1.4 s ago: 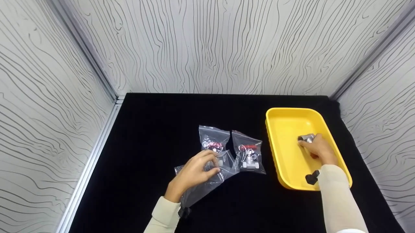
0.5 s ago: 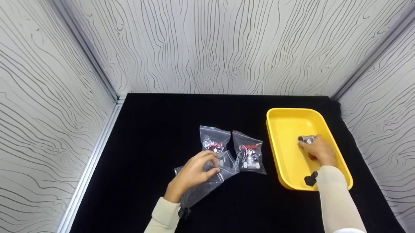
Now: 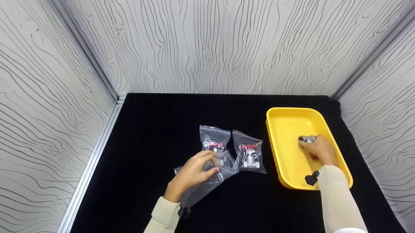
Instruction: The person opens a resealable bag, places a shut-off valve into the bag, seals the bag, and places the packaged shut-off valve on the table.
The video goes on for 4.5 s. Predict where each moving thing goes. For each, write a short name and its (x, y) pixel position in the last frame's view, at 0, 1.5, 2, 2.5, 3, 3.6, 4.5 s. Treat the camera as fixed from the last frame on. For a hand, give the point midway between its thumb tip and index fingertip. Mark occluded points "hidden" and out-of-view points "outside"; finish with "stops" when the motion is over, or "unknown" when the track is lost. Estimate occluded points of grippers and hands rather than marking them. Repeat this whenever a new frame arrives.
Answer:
metal shut-off valve with red handwheel: (309, 140) (307, 136) (303, 136) (298, 136) (292, 137) (284, 139) (257, 150)
right hand: (311, 149) (308, 141) (305, 142) (300, 143) (295, 143) (287, 146) (259, 157)

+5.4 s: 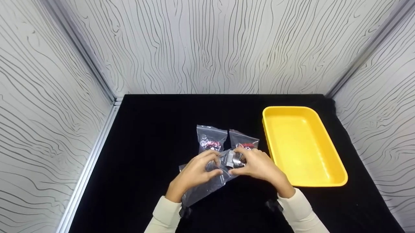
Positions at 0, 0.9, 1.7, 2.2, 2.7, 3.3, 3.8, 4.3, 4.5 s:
metal shut-off valve with red handwheel: (236, 160) (231, 169) (229, 170) (225, 171) (223, 172) (220, 174) stops
large clear resealable bag: (207, 178) (204, 177) (203, 180) (203, 181) (202, 182) (204, 188) (204, 190) stops
left hand: (225, 175) (228, 179) (228, 181) (225, 179) (224, 174) (222, 165) (221, 167) (220, 167) (218, 169)
right hand: (237, 168) (233, 177) (230, 179) (227, 176) (225, 176) (223, 179) (223, 180) (227, 182) (228, 181)

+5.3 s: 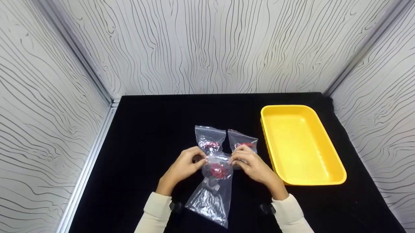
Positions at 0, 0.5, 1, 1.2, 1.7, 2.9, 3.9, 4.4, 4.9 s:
metal shut-off valve with red handwheel: (217, 175) (214, 183) (215, 180) (216, 177) (220, 174) stops
large clear resealable bag: (213, 188) (215, 180) (217, 172) (219, 169) stops
right hand: (236, 168) (239, 160) (243, 158) (245, 159) (249, 156) (215, 164) (215, 163) (217, 163) (220, 163)

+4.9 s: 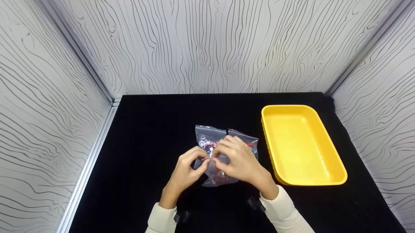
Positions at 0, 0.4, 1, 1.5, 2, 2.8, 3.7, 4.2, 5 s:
right hand: (220, 163) (219, 163) (222, 163) (225, 162) (228, 162) (235, 159) (249, 155) (242, 158) (234, 158)

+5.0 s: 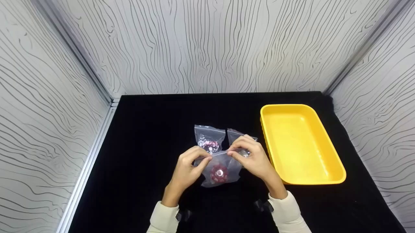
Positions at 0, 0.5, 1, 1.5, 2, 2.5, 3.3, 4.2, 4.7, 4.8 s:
metal shut-off valve with red handwheel: (219, 174) (219, 174) (219, 173) (219, 173) (219, 174) (219, 173) (212, 172) (187, 163) (177, 159) (175, 159)
large clear resealable bag: (221, 168) (221, 168) (221, 166) (220, 165) (221, 170) (221, 168) (212, 164) (186, 149) (177, 144) (174, 143)
left hand: (217, 163) (217, 164) (215, 161) (213, 163) (220, 181) (221, 178) (212, 177) (187, 163) (176, 158) (174, 158)
right hand: (233, 158) (227, 160) (236, 155) (233, 172) (231, 175) (228, 178) (223, 176) (199, 164) (192, 160) (191, 160)

